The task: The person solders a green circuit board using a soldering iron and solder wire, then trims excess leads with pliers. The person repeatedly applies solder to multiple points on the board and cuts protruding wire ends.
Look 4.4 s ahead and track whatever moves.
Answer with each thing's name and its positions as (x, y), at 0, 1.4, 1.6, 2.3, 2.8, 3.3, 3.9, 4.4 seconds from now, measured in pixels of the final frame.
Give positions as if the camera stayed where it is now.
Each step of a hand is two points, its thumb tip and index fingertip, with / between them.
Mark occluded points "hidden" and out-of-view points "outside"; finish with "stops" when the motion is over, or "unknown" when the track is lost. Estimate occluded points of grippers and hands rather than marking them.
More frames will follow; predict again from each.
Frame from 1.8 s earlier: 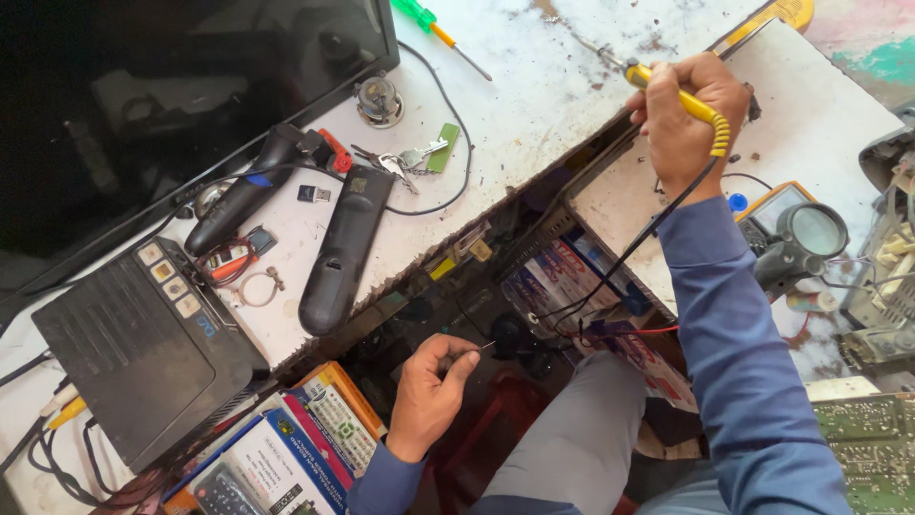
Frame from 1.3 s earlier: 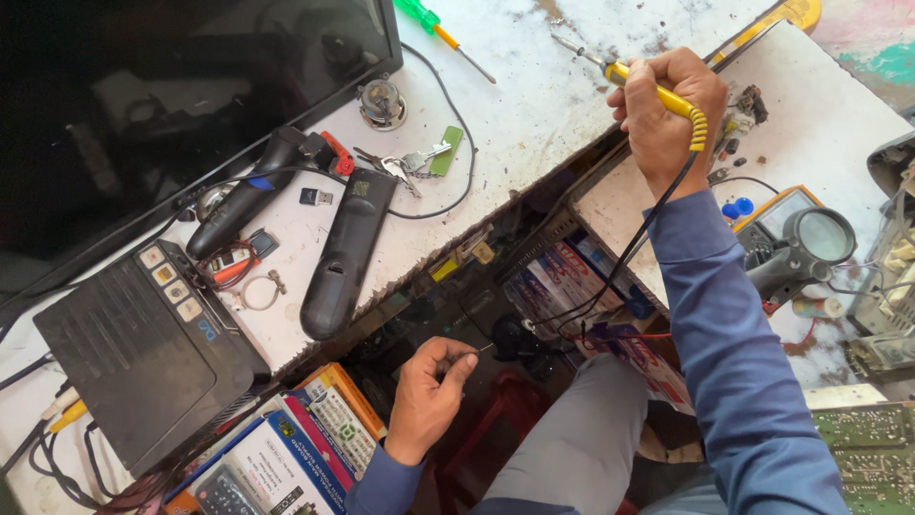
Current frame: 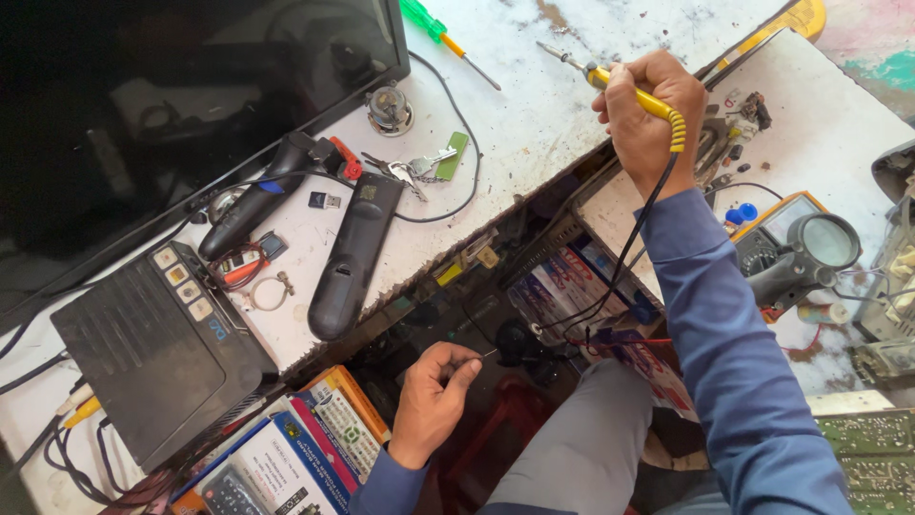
yellow soldering iron: (615, 84) outside outside outside outside outside outside outside
thin wire with small component and red lead: (483, 356) (735, 391) (739, 391) (740, 388) (746, 396) (763, 412) (826, 456) outside
left hand: (475, 362)/(474, 363) (738, 389)/(741, 382) (737, 393)/(744, 385) (738, 393)/(742, 385) (749, 402)/(755, 391) (766, 417)/(773, 408) (834, 463)/(836, 455) outside
right hand: (619, 66)/(614, 83) outside outside/(821, 511) (809, 507)/(814, 497) outside outside outside outside

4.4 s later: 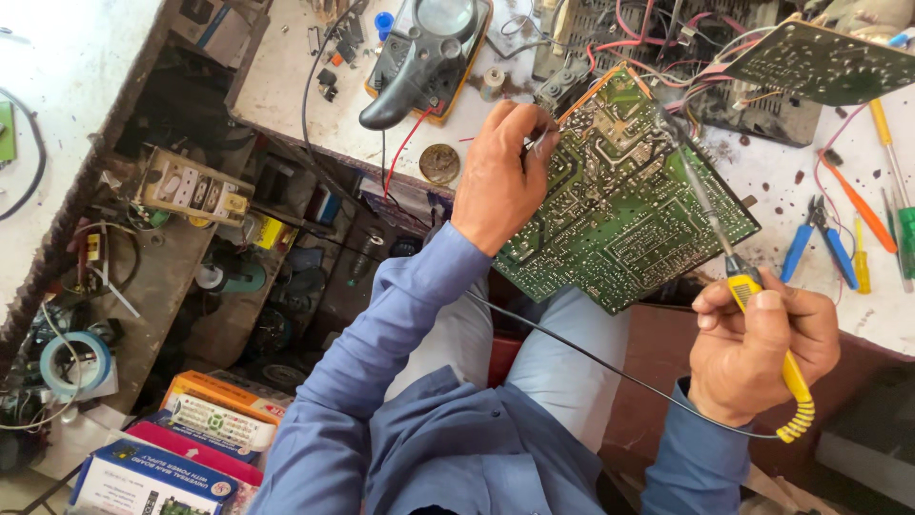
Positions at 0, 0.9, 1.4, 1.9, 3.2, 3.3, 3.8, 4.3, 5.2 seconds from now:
yellow soldering iron: (743, 286) (727, 281) (720, 278) (662, 252) (641, 240) (648, 241) (638, 239) (631, 237) (639, 249)
thin wire with small component and red lead: (538, 139) (546, 139) (558, 134) (556, 131) (552, 127) stops
left hand: (548, 139)/(544, 129) (560, 137)/(553, 131) (572, 130)/(563, 124) (568, 129)/(558, 123) (562, 125)/(556, 119) stops
right hand: (767, 300)/(756, 300) (753, 286)/(739, 287) (743, 281)/(731, 281) (672, 253)/(676, 242) (643, 236)/(650, 227) (651, 241)/(658, 227) (640, 238)/(646, 229) (632, 237)/(641, 227) (630, 255)/(644, 238)

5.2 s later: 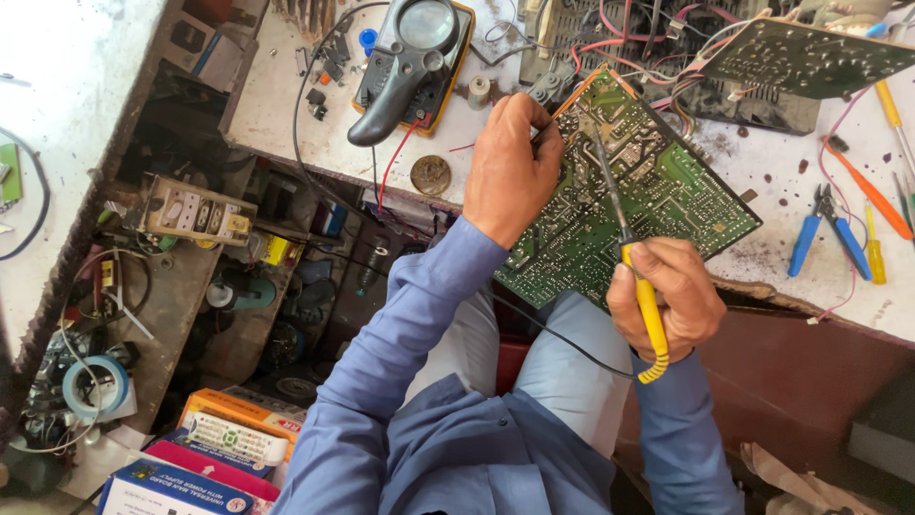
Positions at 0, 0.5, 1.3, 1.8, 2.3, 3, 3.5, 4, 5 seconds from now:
yellow soldering iron: (632, 255) (514, 256) (636, 249) (625, 238) (630, 251) (285, 178) (292, 78) (282, 86) (282, 86)
blue-handled cutting pliers: (825, 226) (825, 226) (825, 226) (825, 226) (825, 226) (825, 226) hidden hidden (573, 146)
thin wire with small component and red lead: (540, 129) (459, 205) (529, 151) (533, 140) (531, 140) hidden hidden hidden hidden
left hand: (549, 129)/(539, 123) (471, 212)/(459, 198) (542, 153)/(529, 140) (540, 137)/(526, 139) (537, 138)/(523, 136) (307, 207)/(306, 209) (286, 111)/(276, 101) (298, 109)/(280, 88) (522, 133)/(510, 127)
right hand: (623, 261)/(636, 244) (495, 278)/(506, 259) (631, 262)/(641, 236) (619, 250)/(624, 225) (627, 262)/(636, 237) (591, 277)/(610, 256) unknown

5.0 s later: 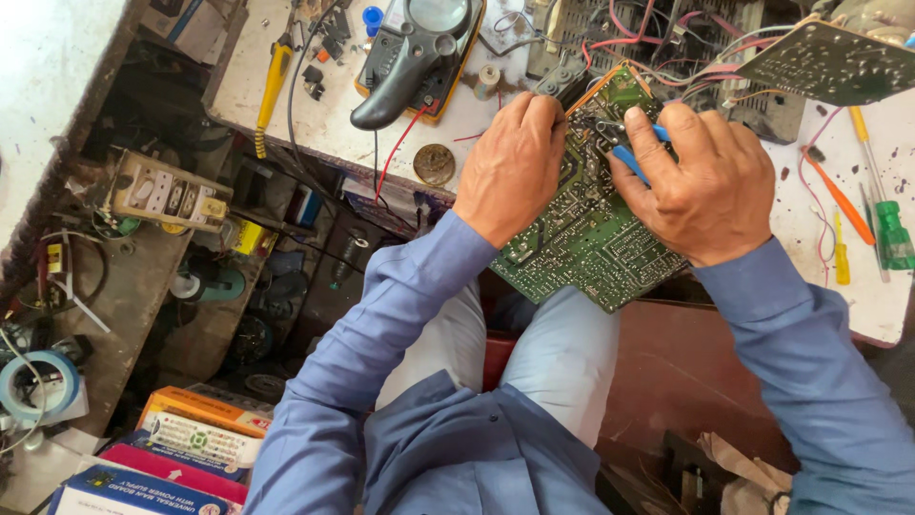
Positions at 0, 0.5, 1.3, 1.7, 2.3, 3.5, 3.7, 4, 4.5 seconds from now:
blue-handled cutting pliers: (631, 145) (625, 141) (837, 231) (829, 248) stops
thin wire with small component and red lead: hidden hidden (371, 217) (499, 312) (557, 329) (490, 361) (547, 406) (605, 489) (535, 473)
left hand: (562, 129)/(551, 122) (554, 134)/(544, 127) (369, 223)/(366, 225) (492, 320)/(489, 312) (552, 336)/(552, 327) (589, 391)/(595, 386) (557, 446)/(565, 445) (528, 460)/(537, 462) (501, 493)/(510, 499)
right hand: (617, 157)/(633, 113) (613, 157)/(629, 113) (813, 249)/(849, 242) (649, 299)/(656, 278) (569, 330)/(574, 321) (661, 368)/(658, 332) (768, 390)/(725, 352) (730, 370)/(703, 354) (723, 360)/(701, 350)

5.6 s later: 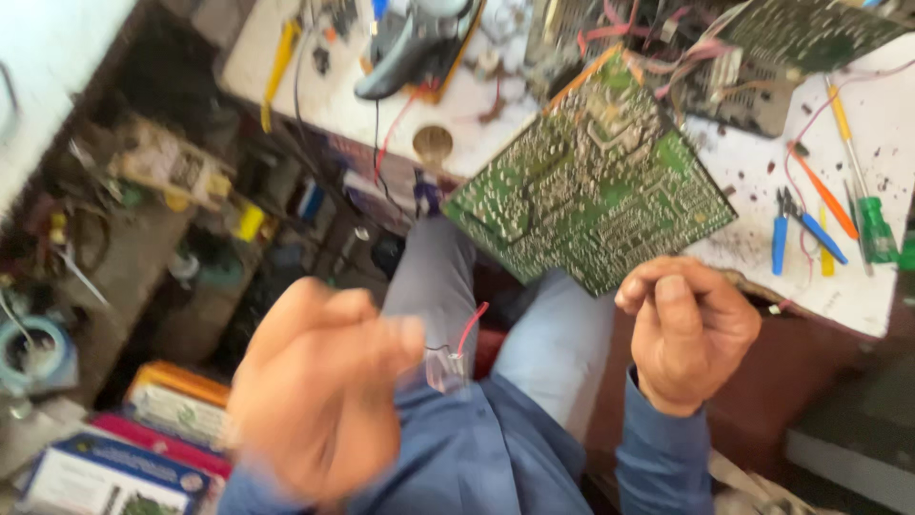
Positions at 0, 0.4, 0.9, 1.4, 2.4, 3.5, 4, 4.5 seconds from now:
yellow soldering iron: (289, 39) (289, 39) (289, 39) (289, 39) (289, 39) (325, 41) (555, 139) (498, 186)
thin wire with small component and red lead: (448, 363) (464, 209) (373, 185) (294, 201) (294, 225) (264, 189) (421, 128) (432, 127)
left hand: (416, 311)/(425, 309) (446, 212)/(447, 210) (351, 210)/(355, 178) (314, 224)/(284, 206) (301, 228)/(280, 225) (258, 204)/(255, 181) (426, 129)/(421, 122) (431, 126)/(428, 124)
right hand: (679, 279)/(660, 275) (504, 220)/(512, 178) (391, 174)/(390, 165) (309, 193)/(307, 186) (301, 212)/(300, 204) (318, 65)/(326, 54) (568, 158)/(563, 128) (497, 183)/(498, 172)

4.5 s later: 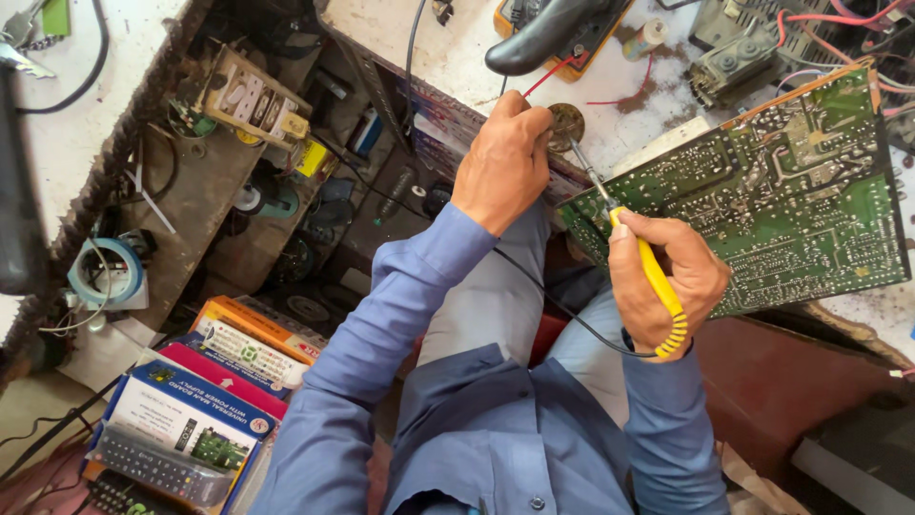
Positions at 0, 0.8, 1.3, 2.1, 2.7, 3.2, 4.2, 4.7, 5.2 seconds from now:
yellow soldering iron: (623, 226) (628, 221) (728, 261) outside outside (885, 376) (826, 299) (815, 298) (822, 302)
thin wire with small component and red lead: (549, 133) (556, 128) (552, 133) (700, 217) (745, 181) (765, 167) (788, 158) (787, 153) (781, 154)
left hand: (547, 132)/(544, 128) (547, 133)/(545, 129) (546, 143)/(545, 132) (715, 216)/(712, 209) (767, 175)/(759, 172) (772, 169)/(773, 159) (783, 160)/(785, 149) stops
right hand: (626, 225)/(629, 212) (636, 220)/(633, 213) (759, 273)/(749, 251) outside outside (891, 386)/(905, 384) (824, 303)/(848, 297) (809, 298)/(845, 295) (819, 304)/(848, 299)

